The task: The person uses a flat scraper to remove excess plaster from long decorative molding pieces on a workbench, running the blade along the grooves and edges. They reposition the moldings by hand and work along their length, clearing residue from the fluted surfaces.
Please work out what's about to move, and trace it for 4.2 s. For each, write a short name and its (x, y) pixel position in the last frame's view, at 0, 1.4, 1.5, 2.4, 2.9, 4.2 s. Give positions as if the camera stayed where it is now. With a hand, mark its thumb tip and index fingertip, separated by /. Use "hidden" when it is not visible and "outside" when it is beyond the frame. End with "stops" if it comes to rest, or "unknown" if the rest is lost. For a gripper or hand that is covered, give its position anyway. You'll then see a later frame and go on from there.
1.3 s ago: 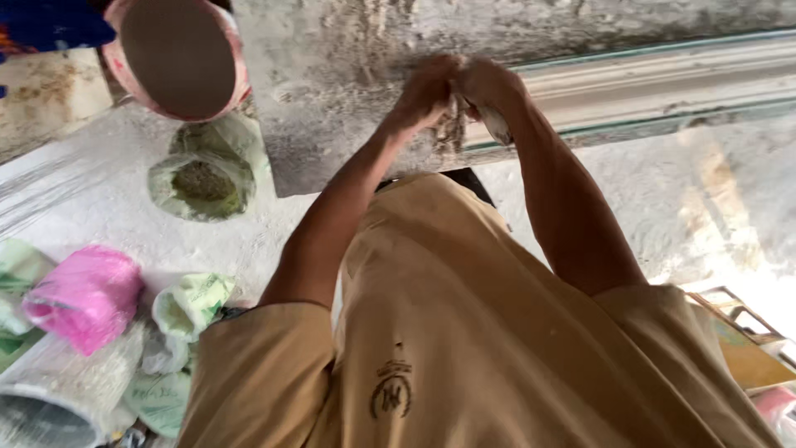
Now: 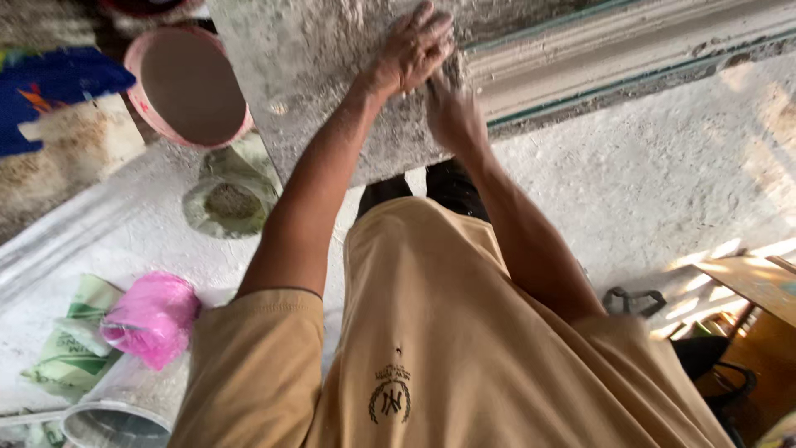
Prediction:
flat metal scraper: (438, 85) (439, 124) (443, 108) (484, 153) (467, 124) outside
left hand: (463, 37)/(461, 10) (434, 50)/(434, 25) (435, 44)/(434, 21) (432, 111)/(433, 97) (450, 92)/(450, 34) outside
right hand: (431, 99)/(428, 74) (427, 111)/(448, 75) (429, 92)/(443, 54) (487, 172)/(487, 154) (468, 123)/(469, 117) outside

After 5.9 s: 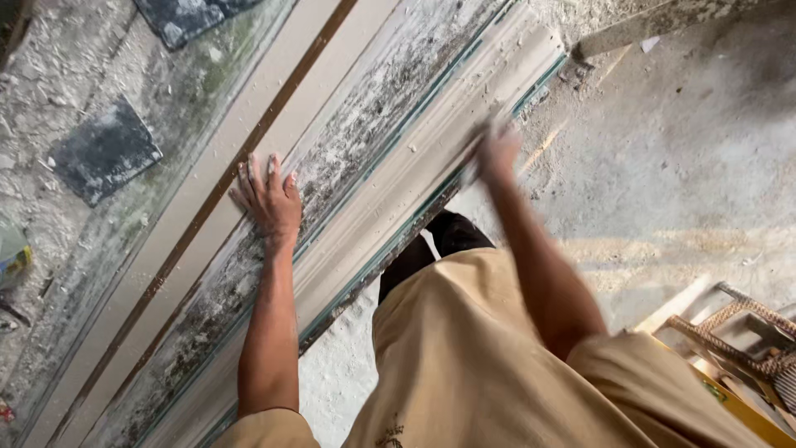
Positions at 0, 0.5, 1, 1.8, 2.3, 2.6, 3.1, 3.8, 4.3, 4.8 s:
flat metal scraper: (483, 143) (485, 149) (534, 101) (595, 32) (452, 127) (334, 260) (389, 186) (208, 367) (170, 425) (171, 423)
left hand: (293, 170)/(274, 149) (388, 199)/(356, 170) (384, 192)/(347, 185) (397, 183)/(358, 185) (350, 234)/(326, 237) (334, 281)/(320, 278) (329, 280)/(316, 282) (215, 410)/(206, 410) outside outside
right hand: (499, 95)/(486, 111) (509, 104)/(491, 117) (531, 113)/(513, 102) (606, 13)/(586, 12) (458, 141)/(443, 132) (353, 263)/(353, 249) (393, 196)/(384, 177) (205, 393)/(212, 374) (170, 436)/(170, 415) unknown

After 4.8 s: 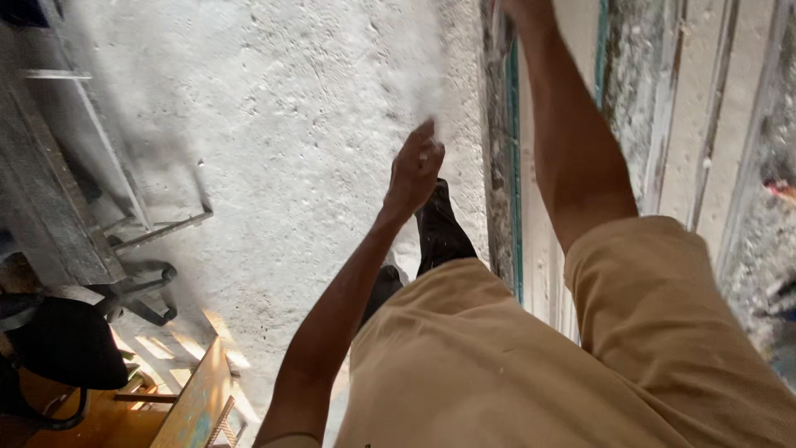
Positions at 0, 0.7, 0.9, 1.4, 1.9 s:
flat metal scraper: (512, 277) (511, 273) (518, 337) outside outside
left hand: (440, 140)/(429, 114) (460, 258)/(456, 231) (464, 313)/(463, 288) (494, 408)/(496, 384) outside

